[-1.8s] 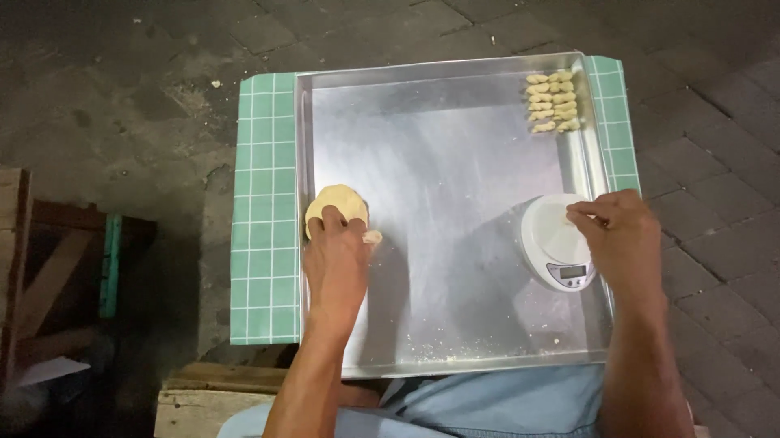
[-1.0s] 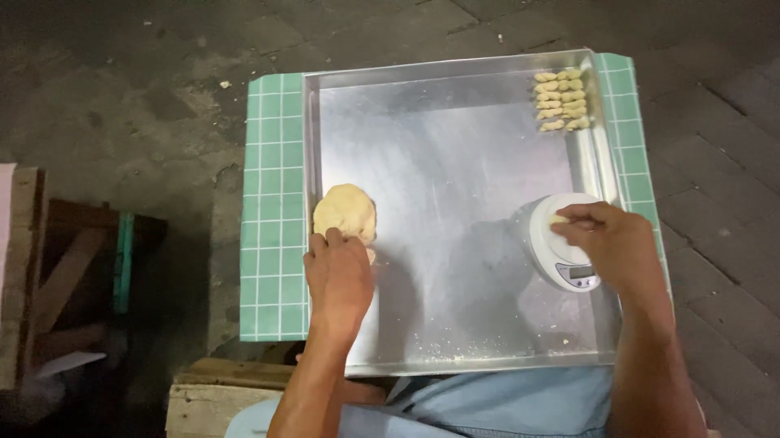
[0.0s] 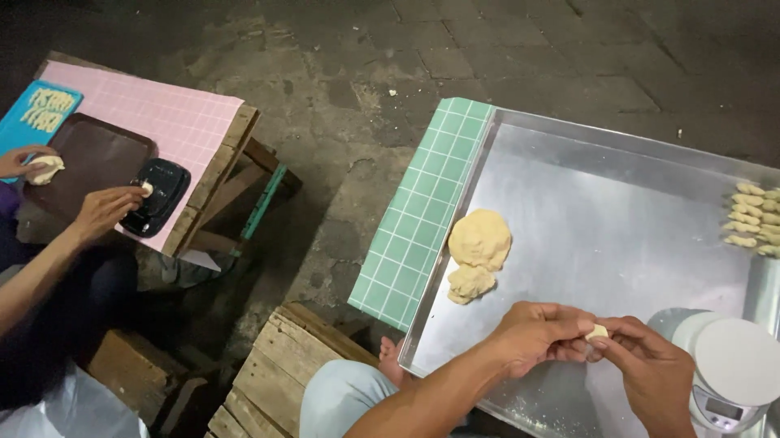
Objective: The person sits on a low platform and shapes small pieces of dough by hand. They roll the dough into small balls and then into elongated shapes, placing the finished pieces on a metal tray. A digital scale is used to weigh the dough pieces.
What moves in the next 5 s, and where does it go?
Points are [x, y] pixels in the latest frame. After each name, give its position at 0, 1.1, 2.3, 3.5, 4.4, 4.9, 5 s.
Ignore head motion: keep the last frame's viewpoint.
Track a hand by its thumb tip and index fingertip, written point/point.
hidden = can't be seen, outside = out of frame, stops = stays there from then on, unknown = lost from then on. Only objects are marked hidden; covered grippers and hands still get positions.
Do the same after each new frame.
left hand: [591, 324]/[591, 327] [597, 323]/[599, 344] [606, 332]/[606, 340] [606, 355]/[612, 378] outside/[652, 430] outside/[535, 431] [538, 435]/[535, 436]
right hand: [594, 340]/[596, 325] [598, 337]/[602, 311] [597, 337]/[600, 322] [605, 351]/[655, 305] [659, 417]/[606, 375] [613, 397]/[600, 355] [593, 378]/[587, 337]

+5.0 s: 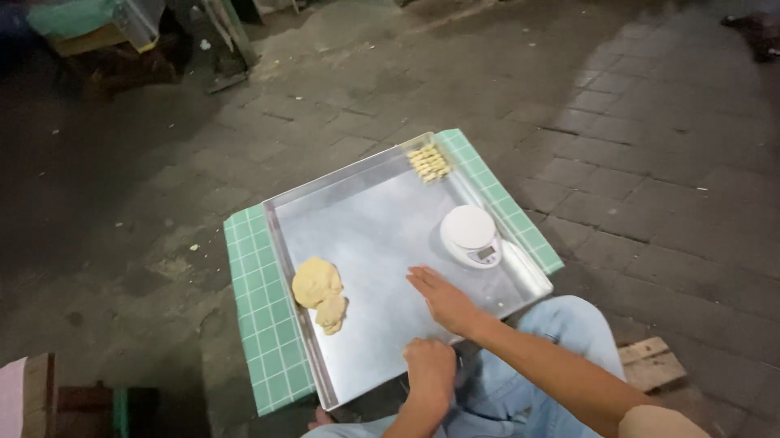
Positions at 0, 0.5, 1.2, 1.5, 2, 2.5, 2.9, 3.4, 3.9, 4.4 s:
left hand: [440, 356]/[443, 360] [454, 364]/[461, 366] [448, 360]/[454, 359] [442, 364]/[452, 362] [443, 363]/[448, 358] [438, 364]/[449, 359] [445, 365]/[450, 357] unknown
right hand: [429, 294]/[408, 277] [360, 247]/[363, 217] [353, 260]/[346, 230] [344, 251]/[342, 227] [362, 278]/[354, 242] [392, 310]/[377, 279] [357, 280]/[350, 246] [344, 255]/[342, 227] [367, 273]/[360, 245] [351, 271]/[348, 237]

